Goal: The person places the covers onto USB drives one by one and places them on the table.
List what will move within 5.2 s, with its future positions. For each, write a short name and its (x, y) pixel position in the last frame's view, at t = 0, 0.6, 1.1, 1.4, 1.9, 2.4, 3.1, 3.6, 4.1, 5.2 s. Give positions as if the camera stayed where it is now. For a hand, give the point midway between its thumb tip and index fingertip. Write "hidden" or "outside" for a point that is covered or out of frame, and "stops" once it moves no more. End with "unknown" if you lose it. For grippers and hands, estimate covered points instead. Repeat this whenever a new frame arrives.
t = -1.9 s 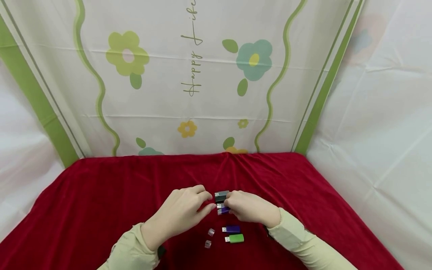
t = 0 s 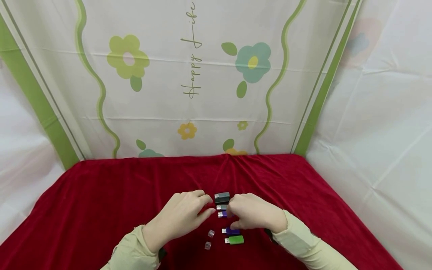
purple USB drive: (232, 231) (232, 231) (229, 231) (229, 231) (229, 231) (233, 215) (239, 209) (239, 209) (239, 205) (239, 203)
left hand: (211, 211) (210, 213) (209, 214) (208, 215) (207, 218) (203, 221) (208, 231) (208, 234) (209, 233) (206, 228)
right hand: (232, 227) (233, 235) (234, 237) (235, 234) (235, 234) (238, 221) (242, 213) (242, 212) (241, 210) (240, 207)

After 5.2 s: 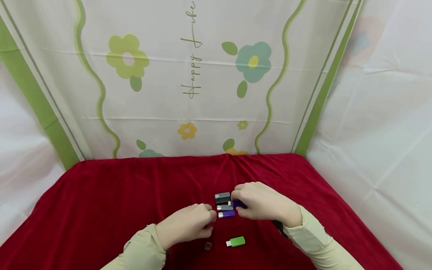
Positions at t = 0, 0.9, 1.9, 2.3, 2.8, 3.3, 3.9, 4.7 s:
purple USB drive: (238, 204) (228, 189) (227, 192) (226, 193) (226, 195) (225, 197) stops
left hand: (206, 228) (210, 199) (212, 198) (212, 198) (214, 199) stops
right hand: (240, 208) (227, 193) (226, 197) (226, 198) (226, 199) (225, 202) stops

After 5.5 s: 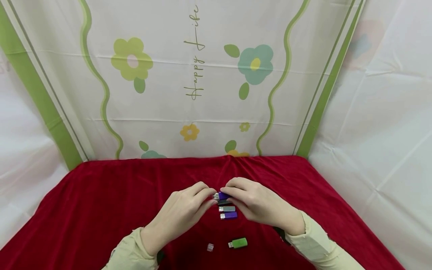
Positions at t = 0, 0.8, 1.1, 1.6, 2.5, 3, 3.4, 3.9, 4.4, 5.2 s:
purple USB drive: (223, 196) (223, 197) (223, 198) (222, 199) (223, 202) (227, 205) (228, 214) (228, 221) stops
clear plastic USB cap: (216, 197) (216, 197) (216, 198) (216, 199) (217, 201) (220, 206) (221, 215) (222, 222) stops
left hand: (215, 201) (216, 203) (216, 202) (215, 204) (215, 206) (213, 207) (212, 207) (211, 207) (211, 209) (210, 217)
right hand: (226, 199) (225, 199) (225, 200) (224, 200) (225, 206) (230, 210) (233, 218) (233, 225) stops

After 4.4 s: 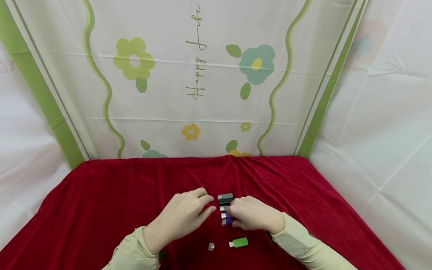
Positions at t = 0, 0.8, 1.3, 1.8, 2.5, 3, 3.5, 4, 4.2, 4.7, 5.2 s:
green USB drive: (239, 242) (239, 242) (239, 242) (238, 244) (246, 225) (249, 221) (249, 221) (248, 222) (248, 223) (247, 220) (244, 214)
clear plastic USB cap: (211, 246) (211, 246) (211, 246) (211, 246) (211, 246) hidden hidden hidden hidden hidden (211, 217)
left hand: (212, 208) (211, 216) (209, 220) (208, 227) (208, 243) (211, 247) (206, 254) (206, 256) (206, 256) (208, 249) (210, 223)
right hand: (235, 225) (237, 223) (241, 251) (243, 249) (250, 230) (252, 226) (252, 227) (251, 227) (251, 228) (251, 226) (248, 218)

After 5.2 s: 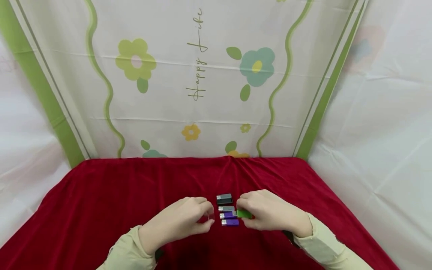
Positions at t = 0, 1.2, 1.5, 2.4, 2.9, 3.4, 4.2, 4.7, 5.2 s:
green USB drive: (242, 214) (223, 202) (222, 203) (222, 201) (222, 198) (222, 195) (221, 198) stops
clear plastic USB cap: (210, 217) (208, 203) (208, 204) (210, 201) (211, 197) (212, 196) (212, 198) stops
left hand: (209, 222) (206, 207) (204, 208) (207, 206) (208, 202) (209, 200) (210, 203) (208, 206) (210, 207)
right hand: (246, 218) (222, 205) (223, 208) (221, 206) (220, 202) (223, 201) (221, 203) stops

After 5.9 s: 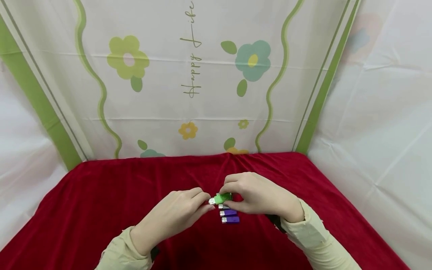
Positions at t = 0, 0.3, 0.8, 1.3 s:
green USB drive: (221, 199) (221, 200) (225, 198) (228, 218)
clear plastic USB cap: (212, 201) (212, 201) (216, 200) (221, 220)
right hand: (224, 205) (224, 205) (227, 203) (233, 222)

